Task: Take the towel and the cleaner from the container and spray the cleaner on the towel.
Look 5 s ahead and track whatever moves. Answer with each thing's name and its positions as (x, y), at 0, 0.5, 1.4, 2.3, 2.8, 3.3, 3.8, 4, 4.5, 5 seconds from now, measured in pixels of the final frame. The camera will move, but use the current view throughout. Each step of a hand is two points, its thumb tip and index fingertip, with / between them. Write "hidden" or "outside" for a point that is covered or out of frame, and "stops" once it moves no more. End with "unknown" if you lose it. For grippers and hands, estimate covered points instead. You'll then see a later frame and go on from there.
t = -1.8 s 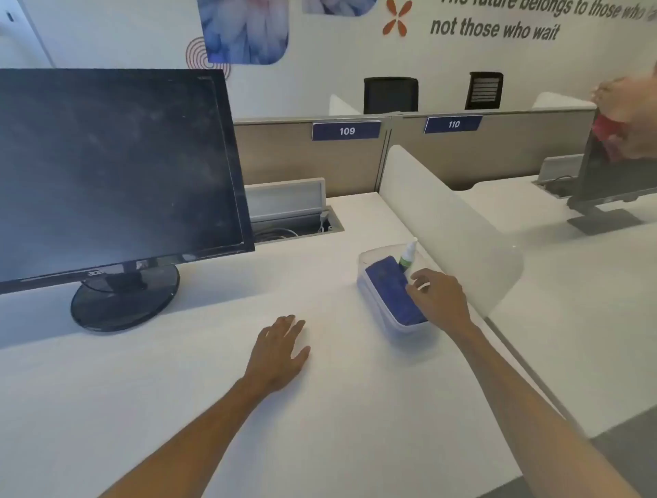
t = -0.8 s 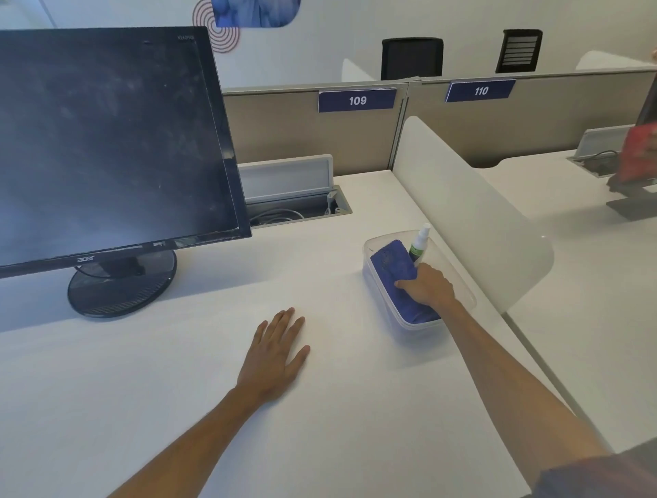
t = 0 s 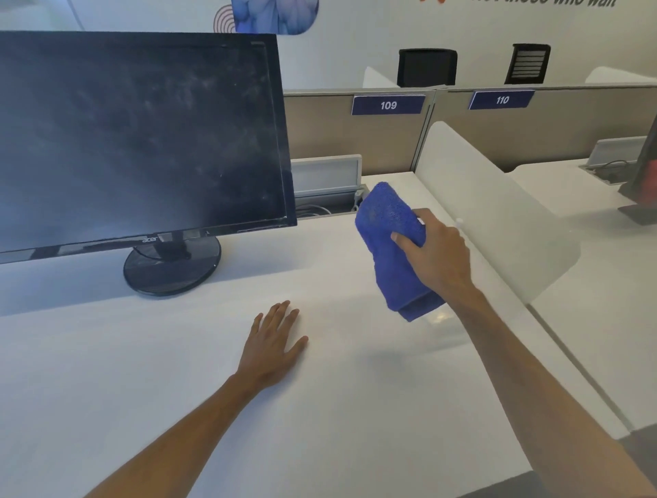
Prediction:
blue towel: (396, 252) (316, 332) stops
small white spray bottle with green label: (448, 241) (448, 241) (448, 241) (421, 242) (359, 290) (357, 313) (349, 304) (343, 296) (339, 282) (353, 294)
left hand: (304, 336)/(295, 309) (260, 353)/(258, 322) (279, 327)/(272, 299) (278, 328)/(270, 300) (272, 340)/(263, 312) (269, 345)/(262, 317) (266, 345)/(256, 314) stops
right hand: (396, 228)/(412, 212) (316, 312)/(323, 311) (449, 231)/(470, 219) (442, 214)/(437, 210) (359, 262)/(351, 248) (345, 282)/(341, 269) (344, 305)/(337, 281) (342, 300)/(333, 279) (338, 286)/(333, 270) (350, 298)/(344, 279)

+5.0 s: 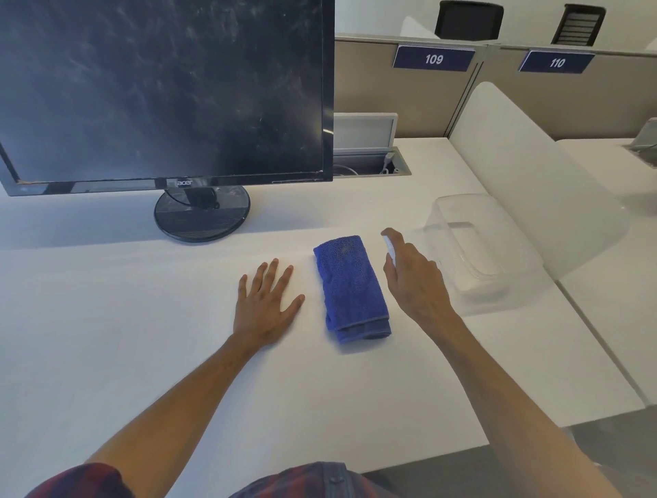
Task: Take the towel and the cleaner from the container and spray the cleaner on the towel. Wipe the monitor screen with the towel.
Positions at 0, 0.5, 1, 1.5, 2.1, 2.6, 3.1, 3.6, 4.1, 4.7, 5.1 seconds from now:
blue towel: (352, 289) (352, 289) (352, 289) (352, 289) (352, 289) (335, 280) (268, 224) (151, 42) outside (3, 24) (51, 126)
small white spray bottle with green label: (391, 252) (390, 237) (416, 240) (411, 230) (407, 235) (407, 235) (407, 235) (407, 235) hidden hidden hidden
left hand: (298, 295)/(287, 266) (298, 295)/(287, 266) (298, 296)/(287, 266) (298, 295)/(288, 265) (296, 298)/(286, 268) (249, 305)/(240, 272) (174, 287)/(165, 262) (66, 211)/(36, 192) outside outside outside
right hand: (389, 255)/(385, 235) (390, 241)/(387, 226) (411, 230)/(428, 219) (399, 228)/(419, 213) (363, 265)/(374, 259) (333, 254)/(339, 259) (282, 198)/(280, 198) (160, 64)/(152, 9) (65, 35)/outside (7, 52)/outside (54, 144)/(14, 111)

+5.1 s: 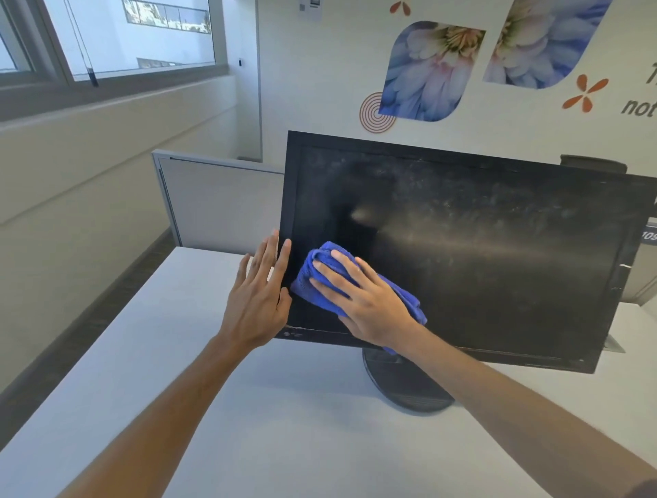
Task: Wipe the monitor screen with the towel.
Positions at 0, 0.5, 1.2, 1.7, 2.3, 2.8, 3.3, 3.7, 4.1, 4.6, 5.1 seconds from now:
blue towel: (349, 289) (330, 180) (329, 336) (334, 182) (416, 195) (523, 211) (621, 227) (633, 236) (551, 236) (430, 217) (399, 270)
left hand: (282, 287)/(284, 243) (287, 306)/(283, 257) (265, 320)/(267, 273) (286, 272)/(289, 221) (293, 278)/(291, 227) (318, 276)/(301, 228) (316, 277)/(299, 226) (314, 283)/(298, 232) (311, 284)/(301, 232) (312, 289)/(300, 236) (304, 294)/(299, 242)
right hand: (337, 301)/(318, 270) (316, 185)/(307, 146) (311, 360)/(301, 327) (319, 181)/(318, 146) (397, 201)/(407, 155) (502, 212)/(517, 167) (595, 223)/(625, 182) (604, 226)/(640, 190) (527, 230)/(542, 193) (416, 221)/(403, 186) (383, 289)/(364, 257)

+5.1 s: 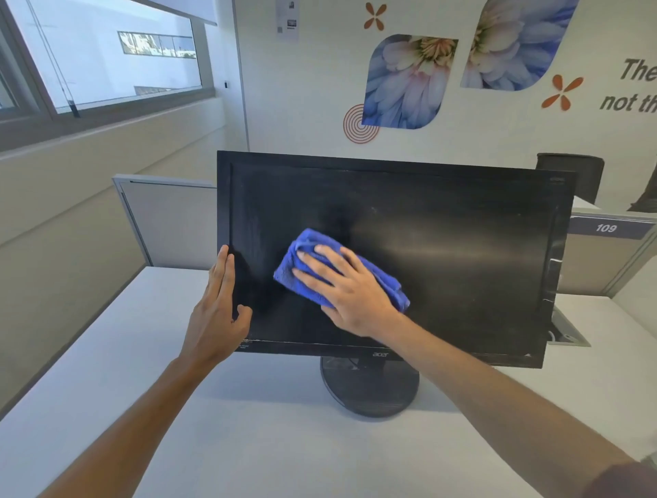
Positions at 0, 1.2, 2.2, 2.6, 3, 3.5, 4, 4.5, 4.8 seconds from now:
blue towel: (336, 277) (278, 283) (284, 350) (307, 362) (305, 246) (272, 219) (342, 224) (433, 229) (473, 232)
left hand: (244, 306)/(233, 255) (220, 318)/(220, 266) (233, 323)/(229, 275) (218, 335)/(223, 281) (225, 310)/(227, 254) (248, 304)/(238, 246) (255, 305)/(242, 250) (260, 298)/(244, 243) (257, 305)/(242, 248)
right hand: (320, 296)/(300, 266) (263, 302)/(243, 271) (240, 358)/(234, 338) (276, 369)/(273, 347) (292, 237)/(287, 208) (256, 228)/(255, 181) (325, 228)/(332, 183) (418, 232)/(431, 189) (454, 235)/(468, 191)

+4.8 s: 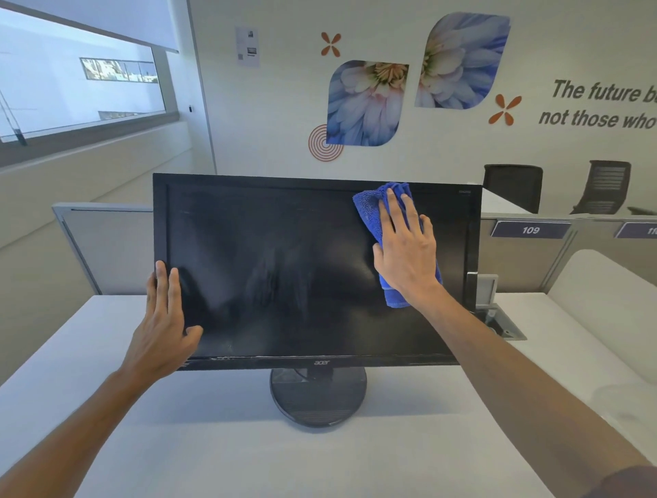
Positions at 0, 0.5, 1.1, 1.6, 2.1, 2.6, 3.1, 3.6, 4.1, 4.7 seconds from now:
blue towel: (397, 241) (434, 243) (453, 246) (341, 307) (316, 221) (301, 321) (273, 246) (215, 222) (223, 285) (241, 343)
left hand: (196, 325)/(176, 270) (192, 327)/(170, 272) (193, 330)/(171, 273) (192, 328)/(169, 272) (191, 328)/(167, 273) (189, 329)/(166, 273) (188, 328)/(165, 273) (178, 332)/(158, 272) (169, 336)/(148, 276) (171, 349)/(161, 291)
right hand: (381, 245)/(389, 204) (422, 244)/(436, 205) (431, 243)/(448, 204) (324, 324)/(309, 291) (303, 237)/(289, 204) (287, 341)/(260, 320) (256, 268)/(235, 239) (215, 232)/(187, 205) (210, 311)/(184, 286) (228, 377)/(199, 350)

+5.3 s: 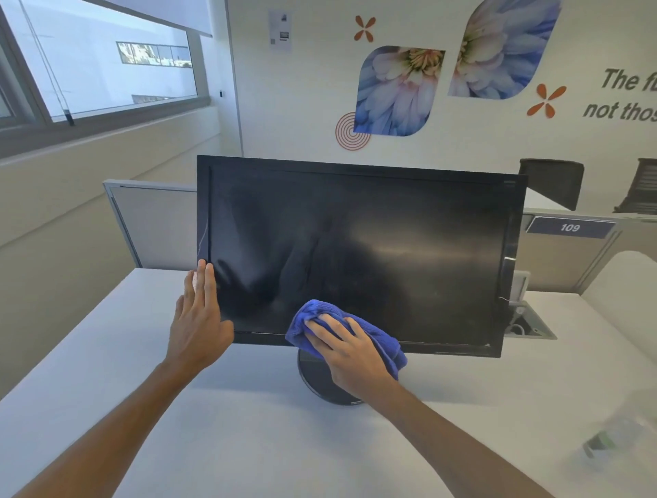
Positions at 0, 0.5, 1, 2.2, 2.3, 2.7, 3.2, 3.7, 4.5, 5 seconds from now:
blue towel: (345, 338) (443, 356) (443, 335) (484, 333) (496, 283) (505, 225) (511, 247) (501, 344) (530, 245) (512, 224)
left hand: (224, 322)/(211, 268) (244, 317)/(220, 267) (303, 280)/(302, 224) (351, 266)/(363, 215) (360, 254)/(373, 202) (376, 222)/(390, 170) (375, 225)/(390, 172) (377, 227)/(391, 174) (294, 257)/(291, 205) (254, 283)/(236, 235)
right hand: (330, 369)/(314, 336) (438, 367)/(422, 339) (432, 342)/(422, 308) (482, 326)/(492, 292) (495, 282)/(505, 248) (483, 221)/(506, 183) (496, 247)/(502, 213) (493, 347)/(492, 312) (539, 237)/(551, 204) (496, 219)/(515, 183)

